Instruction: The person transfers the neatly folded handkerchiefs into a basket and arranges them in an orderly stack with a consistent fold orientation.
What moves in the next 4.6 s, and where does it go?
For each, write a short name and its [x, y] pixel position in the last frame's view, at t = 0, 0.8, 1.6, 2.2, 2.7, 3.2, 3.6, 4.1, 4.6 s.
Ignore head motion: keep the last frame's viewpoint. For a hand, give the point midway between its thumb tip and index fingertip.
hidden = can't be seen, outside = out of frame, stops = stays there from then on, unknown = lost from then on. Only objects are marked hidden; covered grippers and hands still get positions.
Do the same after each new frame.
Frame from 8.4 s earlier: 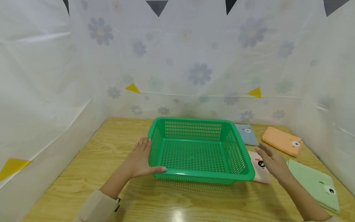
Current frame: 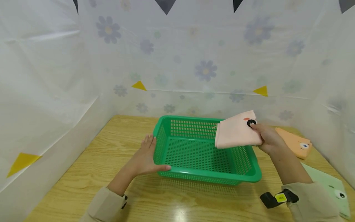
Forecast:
folded pink handkerchief: hidden [227, 135] [212, 138] [200, 140] [191, 143] [184, 148] [178, 150] [176, 152] [177, 155]

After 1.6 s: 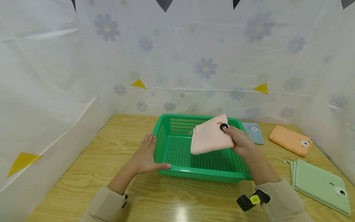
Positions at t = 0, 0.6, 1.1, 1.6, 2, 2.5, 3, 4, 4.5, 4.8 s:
folded pink handkerchief: [212, 136] [200, 139] [191, 142] [184, 146] [178, 149] [176, 151] [177, 154] [179, 156] stops
right hand: [225, 126] [213, 128] [204, 131] [193, 137] [186, 141] [181, 145] [184, 148] [189, 146] [198, 141] [204, 137]

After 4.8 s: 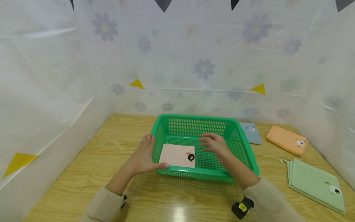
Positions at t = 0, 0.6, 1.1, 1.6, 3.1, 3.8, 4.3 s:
right hand: [202, 137] [213, 132] [224, 129] [232, 127] [255, 132] [264, 137] [270, 143]

